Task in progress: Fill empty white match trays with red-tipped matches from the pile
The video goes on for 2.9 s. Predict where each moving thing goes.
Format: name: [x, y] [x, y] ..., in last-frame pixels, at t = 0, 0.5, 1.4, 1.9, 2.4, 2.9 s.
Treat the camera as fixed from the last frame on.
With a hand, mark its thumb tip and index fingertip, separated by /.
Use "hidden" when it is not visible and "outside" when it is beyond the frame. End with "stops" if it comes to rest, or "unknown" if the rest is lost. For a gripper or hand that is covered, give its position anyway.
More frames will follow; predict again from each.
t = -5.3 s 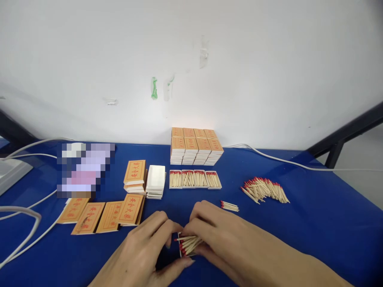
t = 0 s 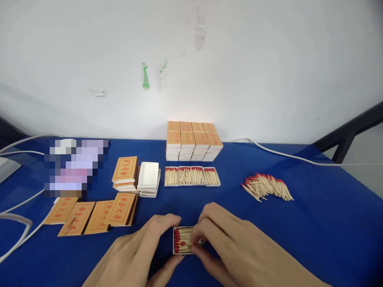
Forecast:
white match tray: [186, 241] [187, 243] [186, 243] [187, 244] [189, 234] [188, 239]
left hand: [174, 251]/[175, 222] [173, 252]/[177, 224] [174, 253]/[178, 225] [174, 251]/[178, 225] [167, 241]/[174, 204] [166, 240]/[172, 209]
right hand: [195, 242]/[198, 247] [193, 246]/[196, 248] [194, 240]/[193, 249] [191, 244]/[191, 250] [198, 260]/[178, 213] [195, 264]/[187, 226]

